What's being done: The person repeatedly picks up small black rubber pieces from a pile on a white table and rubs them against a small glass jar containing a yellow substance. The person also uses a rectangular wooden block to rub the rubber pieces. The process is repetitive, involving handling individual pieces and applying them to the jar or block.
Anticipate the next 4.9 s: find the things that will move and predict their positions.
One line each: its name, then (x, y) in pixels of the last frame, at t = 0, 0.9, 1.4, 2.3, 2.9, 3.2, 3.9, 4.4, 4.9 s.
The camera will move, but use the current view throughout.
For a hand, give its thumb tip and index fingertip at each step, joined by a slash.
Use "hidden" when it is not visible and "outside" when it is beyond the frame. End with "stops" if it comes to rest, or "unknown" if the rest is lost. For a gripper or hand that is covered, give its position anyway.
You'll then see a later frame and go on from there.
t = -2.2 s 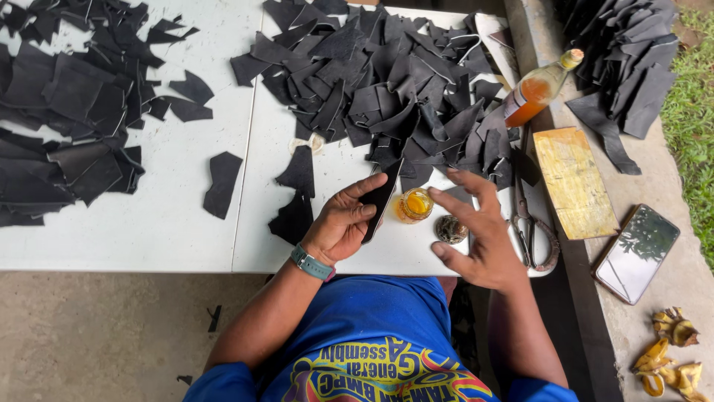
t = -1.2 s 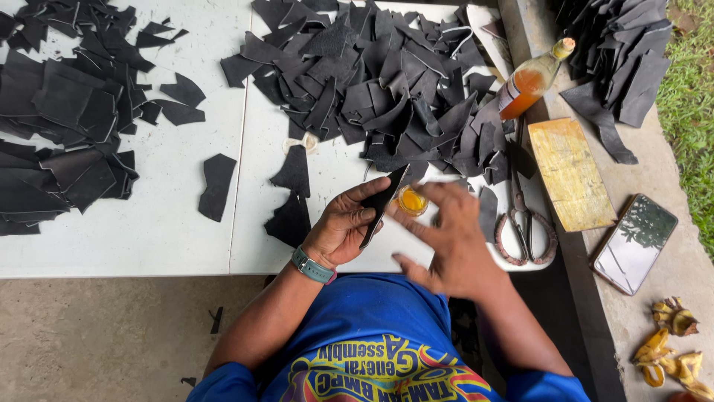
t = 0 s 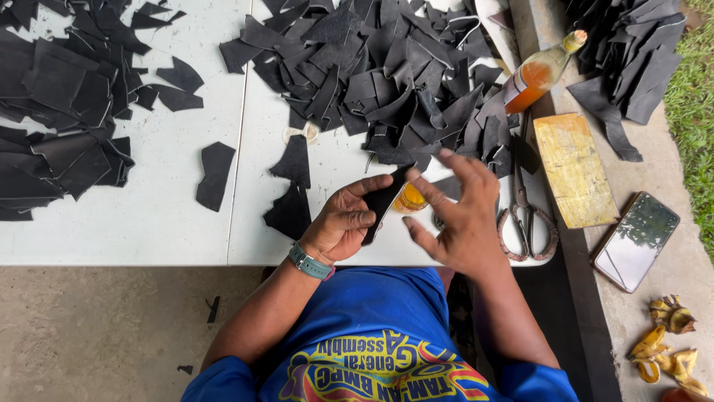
angular black rubber piece: (383, 201) (291, 158) (295, 157) (288, 156) stops
narrow black rubber strip: hidden hidden hidden hidden (361, 169) (380, 173) (385, 210) (384, 214) (378, 206)
left hand: (370, 215)/(388, 180) (285, 158)/(290, 158) (274, 162)/(293, 164) (317, 88)/(315, 90) (359, 170)/(372, 150) (379, 184)/(375, 139) (386, 210)/(395, 183) (380, 215)/(396, 176) (373, 207)/(385, 172)
right hand: (406, 223)/(412, 180) (436, 209)/(460, 164) (430, 213)/(430, 189) (427, 207)/(429, 192) (445, 224)/(435, 169) (414, 206)/(432, 151) (460, 207)/(440, 167) (425, 225)/(415, 174) (409, 247)/(400, 204)

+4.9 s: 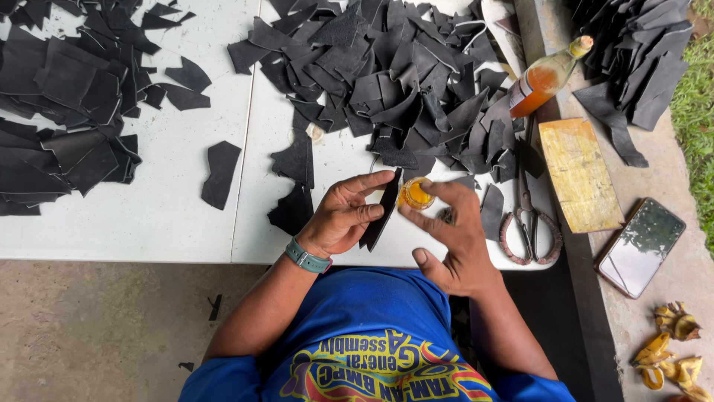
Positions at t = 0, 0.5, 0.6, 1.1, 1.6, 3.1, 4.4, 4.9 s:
narrow black rubber strip: (382, 211) (383, 207) (380, 201) (383, 204) (312, 201) (297, 215) stops
angular black rubber piece: hidden hidden hidden hidden hidden (367, 76) (390, 199) (394, 203)
left hand: (377, 211)/(389, 177) (378, 216)/(389, 173) (376, 210)/(387, 169) (379, 218)/(390, 172) (311, 191)/(315, 184) (359, 92)/(353, 84) (383, 205)/(396, 165) (386, 208)/(400, 170)
right hand: (412, 252)/(404, 209) (399, 251)/(396, 201) (394, 272)/(385, 229) (395, 270)/(393, 222) (456, 223)/(468, 178) (430, 211)/(427, 197) (442, 243)/(433, 182) (426, 242)/(420, 192)

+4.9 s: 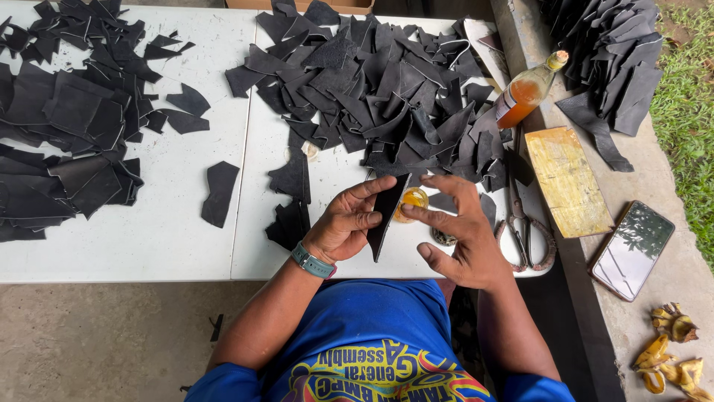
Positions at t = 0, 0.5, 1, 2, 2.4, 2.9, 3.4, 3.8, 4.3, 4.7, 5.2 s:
angular black rubber piece: (386, 212) (382, 209) (382, 199) (380, 201) (384, 208) (374, 224) (287, 172) (294, 173) hidden hidden hidden
left hand: (379, 217)/(391, 180) (375, 212)/(388, 177) (376, 209)/(388, 167) (375, 213)/(385, 172) (375, 219)/(389, 177) (368, 222)/(380, 184) (266, 182)/(269, 181) (270, 182)/(287, 182) (344, 119)/(350, 111) (353, 110)/(351, 107) (345, 128)/(339, 119)
right hand: (417, 248)/(409, 200) (402, 269)/(390, 223) (390, 271)/(382, 235) (387, 283)/(382, 243) (391, 267)/(391, 219) (420, 224)/(427, 179) (436, 222)/(449, 180) (422, 221)/(424, 195) (424, 220)/(423, 205) (428, 218)/(425, 205) (412, 228)/(420, 204)

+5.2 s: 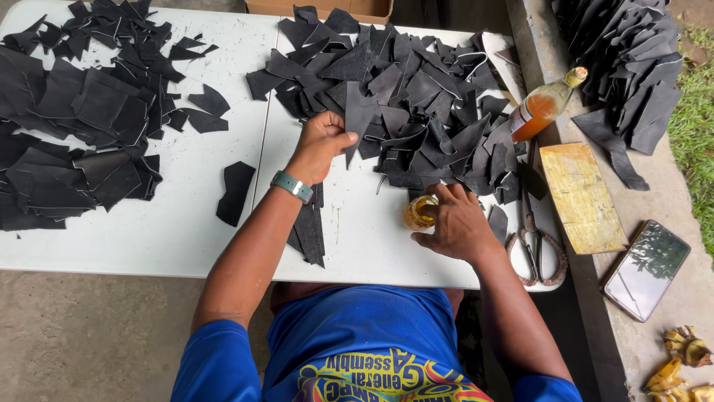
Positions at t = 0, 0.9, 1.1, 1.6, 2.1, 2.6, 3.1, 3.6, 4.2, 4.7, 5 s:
yellowish rectangular wooden block: (583, 198) (569, 185) (571, 185) (516, 191) (472, 203) (466, 199) (567, 178) (569, 190) stops
pointed black rubber piece: (358, 117) (391, 160) (396, 160) (436, 169) (458, 176) (458, 176) (304, 159) (241, 180) (235, 188) stops
notched black rubber piece: hidden hidden hidden hidden hidden hidden hidden hidden hidden (335, 159) (341, 172)
left hand: (355, 136)/(349, 128) (382, 161)/(381, 157) (384, 160)/(384, 158) (422, 165)/(424, 157) (450, 170)/(445, 134) (450, 170)/(445, 136) (296, 149)/(294, 143) (245, 175)/(232, 167) (355, 122)/(346, 120) (333, 137)/(323, 110) (346, 164)/(344, 130)
right hand: (416, 238)/(425, 214) (539, 211)/(601, 161) (545, 218)/(611, 166) (501, 235)/(565, 174) (450, 236)/(507, 185) (448, 236)/(494, 189) (537, 207)/(633, 173) (540, 215)/(616, 179) (417, 234)/(427, 203) (405, 234)/(416, 211) (417, 235)/(425, 202)

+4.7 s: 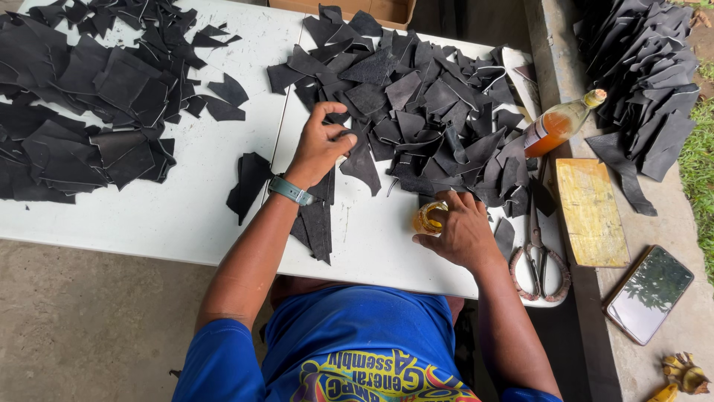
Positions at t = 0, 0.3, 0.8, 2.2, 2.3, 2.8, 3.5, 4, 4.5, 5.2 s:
yellowish rectangular wooden block: (591, 212) (591, 212) (591, 212) (591, 212) (591, 212) (593, 206) (461, 191) (453, 198) (506, 194) (498, 211)
notched black rubber piece: (360, 160) (364, 174) (278, 165) (255, 186) (255, 186) (255, 186) (255, 186) (255, 186) hidden hidden
wide black rubber piece: hidden hidden hidden (434, 167) (434, 170) (419, 168) (440, 178) (431, 177) (258, 177) (260, 183)
left hand: (353, 139)/(345, 111) (363, 166)/(364, 132) (277, 150)/(270, 122) (420, 189)/(418, 137) (422, 186)/(417, 137) (407, 185)/(404, 138) (425, 196)/(431, 134) (412, 191)/(421, 128) (248, 185)/(234, 149) (380, 172)/(376, 158)
right hand: (416, 241)/(428, 219) (430, 242)/(440, 211) (460, 220)/(474, 191) (429, 200)/(484, 159) (441, 205)/(494, 165) (556, 240)/(649, 206) (465, 239)/(519, 170) (455, 238)/(497, 176) (494, 240)/(566, 181) (422, 247)/(459, 184)

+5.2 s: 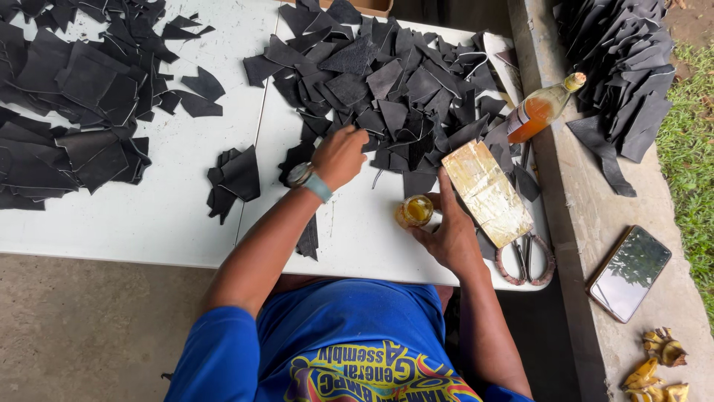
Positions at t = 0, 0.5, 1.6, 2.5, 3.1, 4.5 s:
yellowish rectangular wooden block: (486, 193) (479, 177) (458, 182) stops
small triangular black rubber piece: (457, 204) (457, 204) (422, 209) (358, 116) (372, 180) (384, 198)
left hand: (366, 157)/(362, 142) (354, 140)/(358, 116) (387, 177)/(384, 171) (357, 130)/(352, 114) (363, 187)/(376, 160) (377, 209)/(390, 172)
right hand: (411, 232)/(447, 167) (461, 213)/(520, 149) (439, 216)/(470, 165) (416, 222)/(414, 201) (428, 230)/(430, 183) (410, 266)/(395, 225)

